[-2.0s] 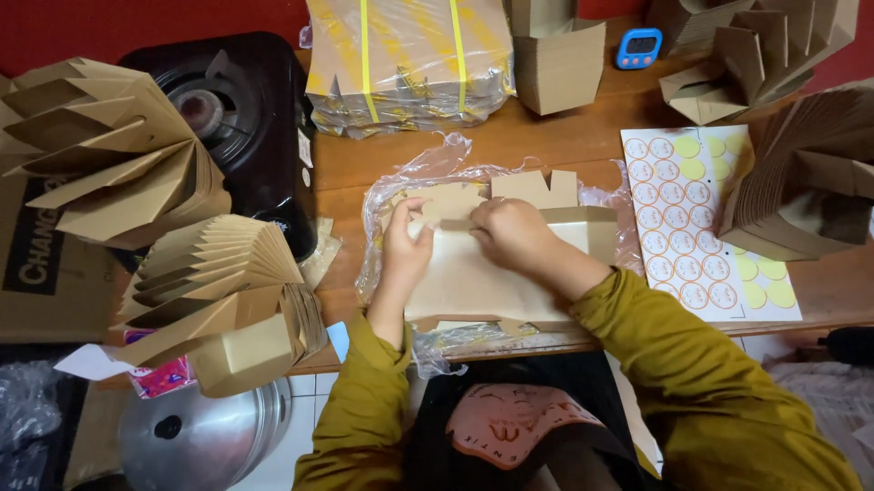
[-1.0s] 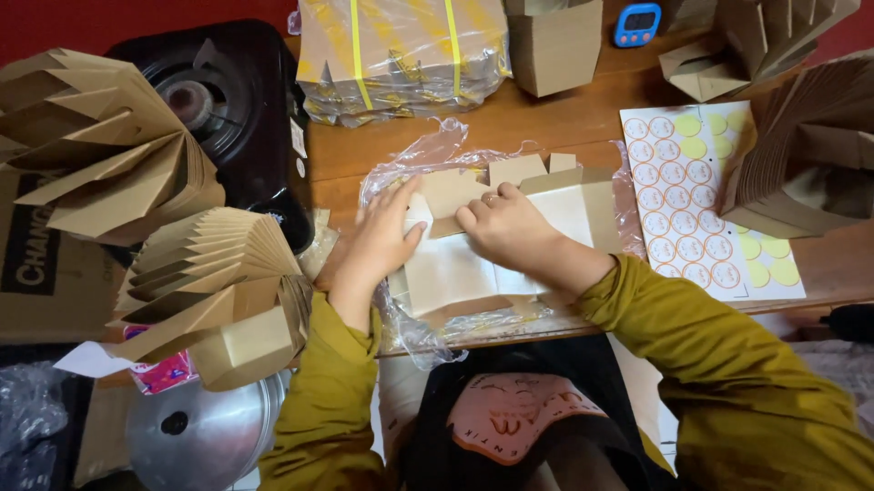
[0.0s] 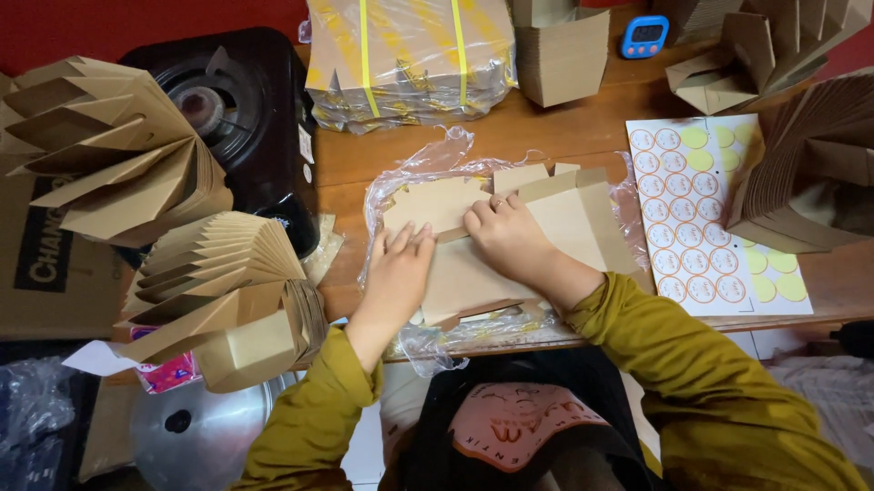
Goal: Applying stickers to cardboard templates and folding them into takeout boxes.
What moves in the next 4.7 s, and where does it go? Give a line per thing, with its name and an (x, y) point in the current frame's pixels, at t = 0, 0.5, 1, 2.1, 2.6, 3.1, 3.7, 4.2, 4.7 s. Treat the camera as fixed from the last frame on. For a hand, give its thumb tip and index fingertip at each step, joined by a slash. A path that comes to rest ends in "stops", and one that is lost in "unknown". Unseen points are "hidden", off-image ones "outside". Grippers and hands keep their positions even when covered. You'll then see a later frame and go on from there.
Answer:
brown cardboard takeout box template: (511, 250) (510, 250) (518, 256) (533, 257) (518, 252) (542, 233) (615, 178) (454, 205) (455, 268)
brown cardboard takeout box template: hidden hidden hidden hidden hidden (458, 268) (507, 229) (537, 231) (537, 231)
left hand: (424, 256)/(433, 241) (426, 260)/(402, 211) (431, 261)/(405, 231) (455, 275)/(446, 235) (426, 279)/(401, 221) (431, 264)/(450, 231) (443, 259)/(446, 217) (393, 261)/(357, 255) (493, 289)/(500, 269)
right hand: (478, 226)/(475, 216) (489, 225)/(486, 220) (525, 253)/(527, 217) (462, 297)/(465, 265) (475, 285)/(470, 285) (496, 274)/(494, 270) (599, 257)/(587, 249) (565, 235)/(553, 241) (535, 286)/(507, 264)

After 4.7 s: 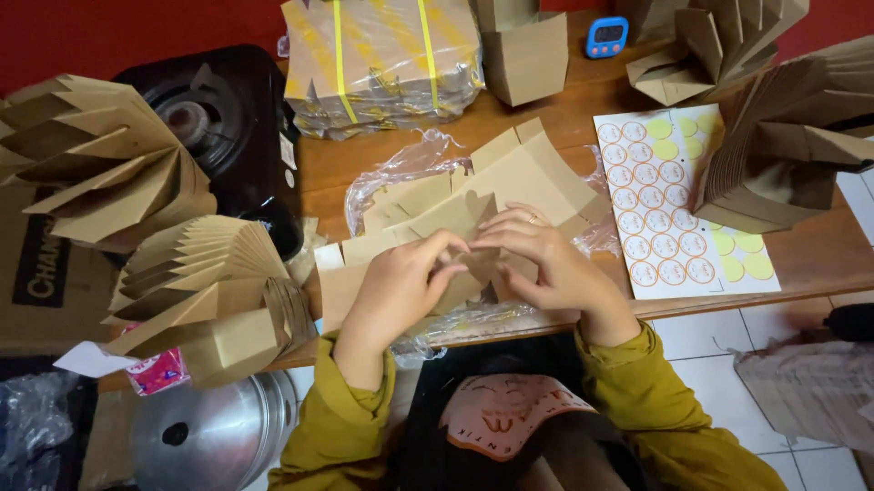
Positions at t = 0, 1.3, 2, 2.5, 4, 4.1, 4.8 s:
brown cardboard takeout box template: (423, 252) (421, 232) (415, 229) (415, 231) (636, 282) (639, 300) (753, 131)
left hand: (462, 272)/(467, 252) (433, 251)/(436, 237) (429, 258)/(431, 244) (437, 248)/(410, 256) (621, 253)/(625, 254) (631, 267)/(642, 265) (600, 241)/(597, 240)
right hand: (498, 264)/(471, 245) (463, 240)/(454, 235) (454, 246)/(454, 244) (442, 268)/(455, 193) (679, 223)/(693, 228) (674, 235)/(684, 237) (614, 295)/(639, 227)

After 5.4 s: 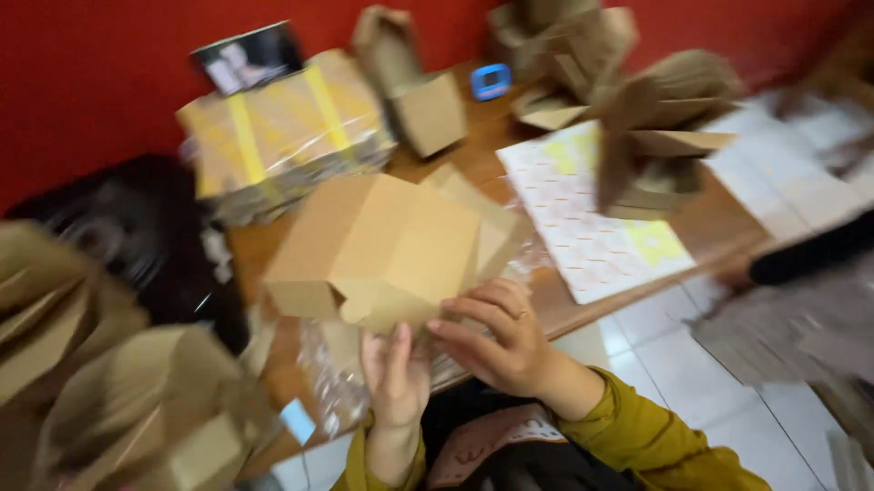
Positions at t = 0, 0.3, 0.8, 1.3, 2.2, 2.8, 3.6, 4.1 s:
brown cardboard takeout box template: (382, 248) (330, 292) (355, 300) (359, 321) (366, 318) (361, 304) (386, 265) (375, 271)
left hand: (403, 329)/(385, 291) (409, 347)/(414, 353) (422, 334)/(429, 323) (414, 324)/(404, 305) (425, 327)/(420, 311) (430, 327)/(429, 314) (428, 324)/(435, 308) (412, 316)/(406, 302)
right hand: (445, 343)/(434, 323) (419, 372)/(426, 361) (428, 323)/(439, 321) (435, 309)/(437, 309) (437, 304)/(442, 304) (440, 306)/(445, 306) (439, 306)/(431, 286) (422, 305)/(422, 299)

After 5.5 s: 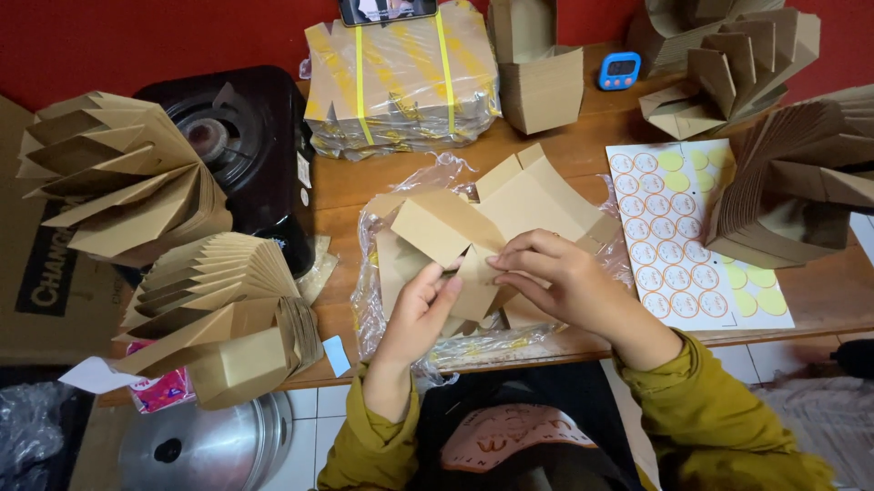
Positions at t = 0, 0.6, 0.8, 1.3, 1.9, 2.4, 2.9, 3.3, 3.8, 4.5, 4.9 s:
brown cardboard takeout box template: (455, 245) (450, 255) (439, 257) (517, 230) (472, 250) (490, 226) (514, 238) (502, 204) (500, 209) (510, 215) (516, 224)
left hand: (456, 290)/(465, 266) (495, 301)/(493, 274) (483, 299)/(467, 255) (451, 278)/(450, 255) (496, 308)/(493, 282) (502, 243)/(507, 235) (534, 277)/(538, 266) (512, 256)/(517, 249) (512, 265)/(513, 247) (532, 273)/(524, 258) (509, 310)/(511, 310)
right hand: (498, 277)/(498, 272) (492, 305)/(491, 258) (502, 316)/(503, 234) (599, 227)/(584, 244) (493, 292)/(503, 278) (507, 287)/(516, 251) (538, 341)/(551, 305) (527, 256)/(543, 254) (529, 256)/(544, 259) (533, 263)/(540, 263) (660, 221)/(640, 194)

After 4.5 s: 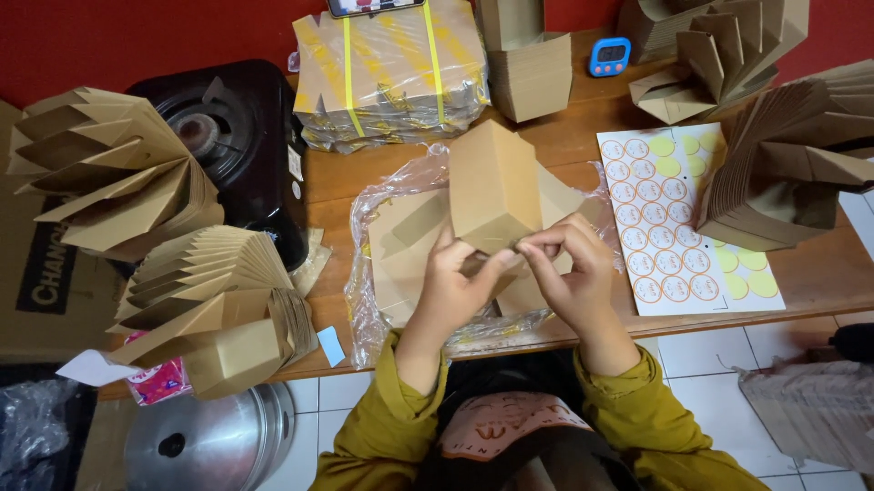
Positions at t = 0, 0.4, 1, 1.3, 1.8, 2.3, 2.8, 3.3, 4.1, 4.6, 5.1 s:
brown cardboard takeout box template: (494, 195) (502, 206) (524, 216) (504, 208) (502, 204) (495, 197) (456, 240) (446, 245) (440, 249) (441, 246) (456, 222)
left hand: (517, 253)/(509, 239) (496, 291)/(498, 291) (484, 263)/(495, 224) (473, 230)/(475, 217) (481, 230)/(479, 215) (493, 217)/(488, 205) (500, 256)/(509, 250) (488, 263)/(495, 262) (487, 268)/(486, 266) (485, 271)/(482, 261) (462, 260)/(461, 255)
right hand: (518, 243)/(525, 243) (644, 198)/(626, 173) (596, 192)/(583, 176) (546, 214)/(525, 210) (546, 210)/(524, 207) (550, 208)/(544, 207) (523, 241)/(524, 239) (502, 261)/(508, 257) (498, 267)/(500, 265) (495, 267)/(503, 267) (526, 267)/(509, 262)

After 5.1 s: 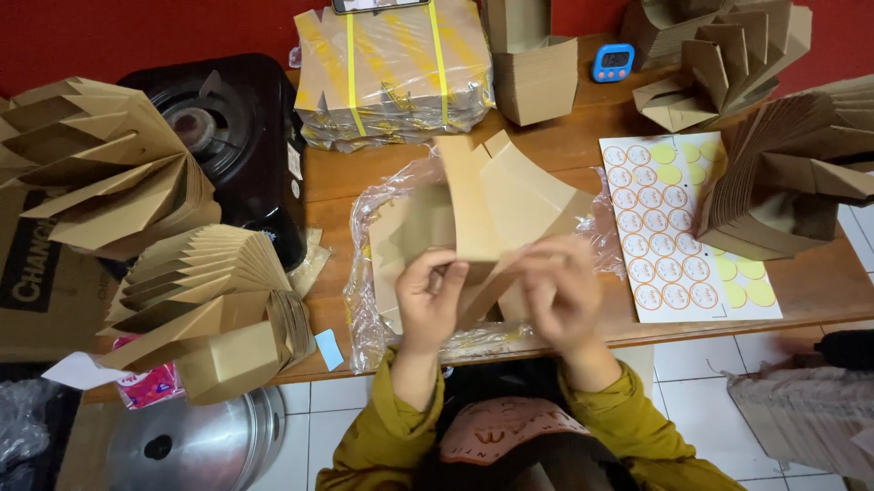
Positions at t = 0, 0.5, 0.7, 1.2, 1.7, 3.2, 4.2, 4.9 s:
brown cardboard takeout box template: (462, 225) (492, 241) (495, 204) (471, 210) (426, 239) (427, 224) (433, 223) (431, 235)
left hand: (466, 263)/(465, 258) (406, 235)/(407, 220) (408, 231)/(413, 206) (458, 256)/(452, 250) (476, 246)/(471, 243) (473, 254)/(473, 252) (490, 259)/(482, 249) (476, 256)/(469, 245)
right hand: (532, 273)/(515, 267) (573, 220)/(578, 220) (523, 234)/(519, 229) (491, 269)/(502, 256) (500, 235)/(514, 248) (486, 248)/(490, 255) (491, 244)/(497, 251) (486, 257)/(486, 254)

